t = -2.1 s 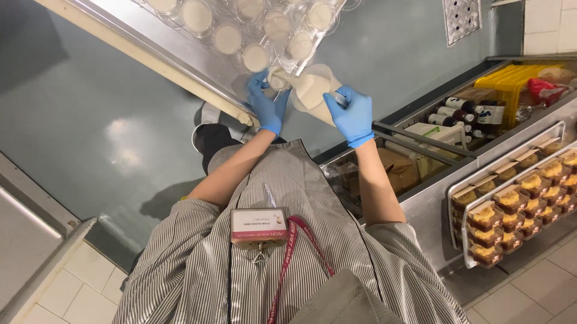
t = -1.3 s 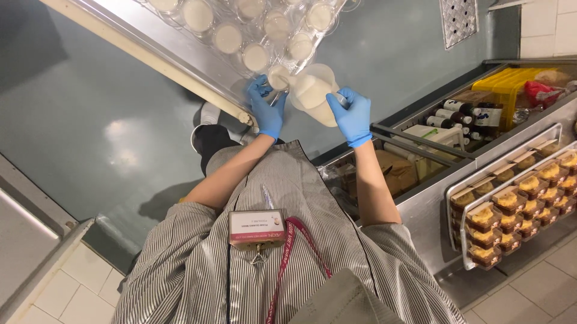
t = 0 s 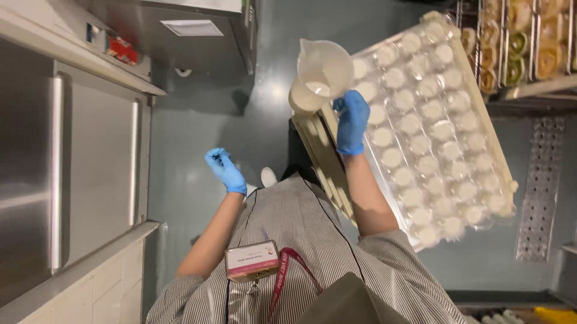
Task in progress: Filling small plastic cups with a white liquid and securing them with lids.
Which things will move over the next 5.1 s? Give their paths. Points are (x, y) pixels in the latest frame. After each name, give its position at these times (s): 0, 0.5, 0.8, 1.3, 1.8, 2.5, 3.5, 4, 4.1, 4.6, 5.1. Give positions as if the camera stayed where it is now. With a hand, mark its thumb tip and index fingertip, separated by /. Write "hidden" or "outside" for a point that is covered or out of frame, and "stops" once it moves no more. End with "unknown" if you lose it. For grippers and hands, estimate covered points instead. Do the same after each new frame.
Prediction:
translucent plastic measuring jug: (320, 76) outside outside outside stops
stack of clear lidded plastic cups: hidden outside outside outside outside (310, 39) (345, 26) (348, 24) (352, 28) (358, 39) (355, 36)
clear plastic cup with hinged lid: hidden hidden hidden hidden hidden hidden hidden (347, 72) (343, 78) (339, 82) (338, 85)
left hand: (224, 151)/(223, 151) outside outside outside outside (294, 66)/(307, 70) (325, 53)/(336, 60) (338, 53)/(349, 54) (342, 54)/(352, 54) (351, 62)/(360, 63) (346, 58)/(354, 59)
right hand: (349, 96)/(342, 106) outside outside outside outside (316, 68)/(322, 64) (317, 57)/(328, 55) (347, 86)/(352, 83) (345, 94)/(354, 91) (335, 97)/(345, 94) (338, 99)/(348, 96)

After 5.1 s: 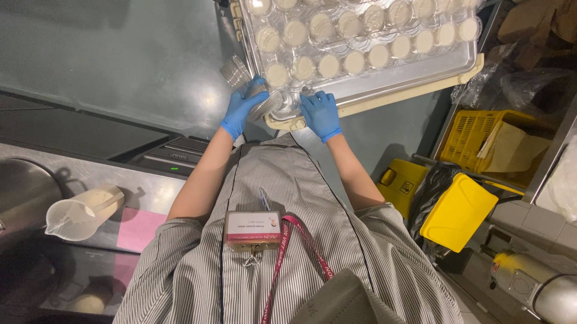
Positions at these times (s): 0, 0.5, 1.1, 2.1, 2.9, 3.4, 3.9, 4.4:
stack of clear lidded plastic cups: (248, 86) (255, 89) (249, 96) (268, 95) (253, 94) (256, 103) (251, 98) (259, 97)
left hand: (266, 95)/(262, 80) (275, 106)/(270, 82) (274, 106)/(268, 91) (287, 108)/(282, 86) (278, 107)/(272, 88) (275, 111)/(271, 100) (270, 105)/(266, 95) (276, 104)/(276, 91)
right hand: (301, 108)/(301, 96) (288, 117)/(290, 103) (327, 96)/(327, 89) (302, 118)/(305, 105) (351, 89)/(353, 81) (348, 96)/(350, 88) (348, 97)/(350, 89) (329, 101)/(330, 91)

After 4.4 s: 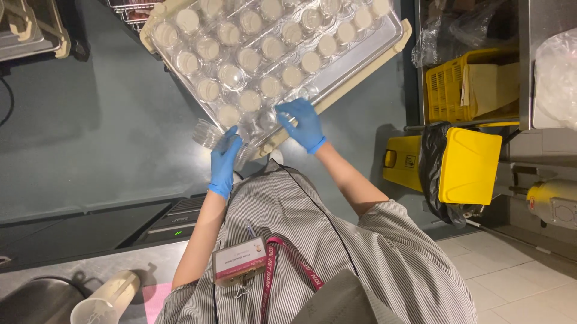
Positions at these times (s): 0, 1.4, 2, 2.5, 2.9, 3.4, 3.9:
stack of clear lidded plastic cups: (221, 140) (230, 133) (225, 129) (245, 123) (256, 113) (214, 135) (212, 133)
clear plastic cup with hinged lid: hidden hidden hidden hidden (310, 82) (342, 66) (337, 69)
left hand: (238, 140)/(234, 129) (235, 129)/(244, 119) (237, 128)/(243, 118) (256, 124)/(259, 115) (265, 114)/(265, 103) (220, 130)/(218, 125) (220, 129)/(220, 123)
right hand: (278, 119)/(275, 111) (317, 87)/(317, 81) (316, 83)/(316, 80) (293, 111)/(290, 100) (318, 90)/(315, 85) (340, 75)/(337, 66) (337, 71)/(334, 62)

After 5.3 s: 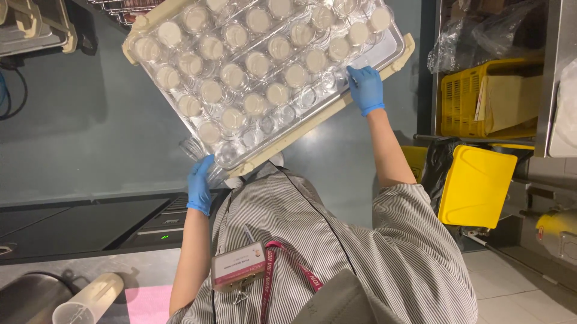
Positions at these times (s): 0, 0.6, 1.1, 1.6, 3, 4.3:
stack of clear lidded plastic cups: (202, 158) (184, 154) (236, 121) (191, 136) (178, 155) (186, 146)
left hand: (210, 159)/(211, 155) (190, 153)/(190, 146) (252, 129)/(252, 113) (208, 137)/(206, 126) (186, 148)/(187, 141) (197, 143)/(197, 133)
right hand: (350, 78)/(348, 67) (349, 82)/(349, 68) (276, 144)/(271, 129) (377, 53)/(375, 52) (354, 63)/(353, 58) (391, 48)/(390, 41)

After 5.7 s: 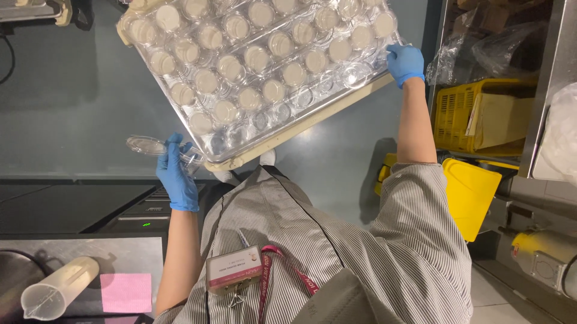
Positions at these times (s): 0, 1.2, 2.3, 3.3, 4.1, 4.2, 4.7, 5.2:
translucent plastic measuring jug: (59, 289) outside (206, 207) (204, 178) (194, 178) (194, 177) (181, 175) (179, 174)
stack of clear lidded plastic cups: (165, 151) (126, 309) (100, 318) hidden hidden hidden hidden hidden
clear plastic cup with hinged lid: (390, 52) hidden (324, 110) hidden hidden hidden hidden hidden
left hand: (174, 146)/(175, 137) (122, 295)/(117, 300) (199, 184)/(176, 169) (219, 154)/(201, 135) stops
right hand: (390, 53)/(388, 47) (70, 285)/(62, 274) (255, 192)/(258, 189) (250, 177)/(257, 176) (240, 174)/(248, 172) (239, 174)/(248, 172) (229, 172)/(237, 169) (227, 170)/(237, 166)

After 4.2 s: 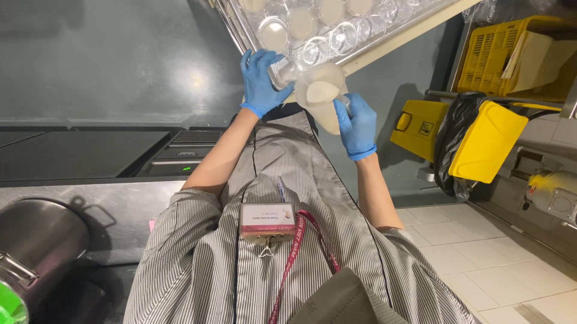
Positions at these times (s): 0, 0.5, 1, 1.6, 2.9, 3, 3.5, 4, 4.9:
translucent plastic measuring jug: (322, 95) (316, 92) (314, 91) (318, 92) (316, 95) (317, 94) (348, 92) (353, 84) (346, 81)
left hand: (293, 83)/(274, 55) (290, 85)/(274, 55) (288, 85)/(273, 55) (285, 95)/(262, 62) (280, 21)/(286, 1) (285, 22)/(294, 5) (306, 69)/(319, 36) (307, 64)/(318, 32) (307, 71)/(319, 39)
right hand: (336, 103)/(341, 101) (327, 99)/(334, 96) (325, 97)/(334, 92) (328, 97)/(337, 93) (332, 102)/(337, 100) (336, 104)/(340, 102) (368, 107)/(366, 112) (372, 93)/(372, 95) (359, 80)/(366, 79)

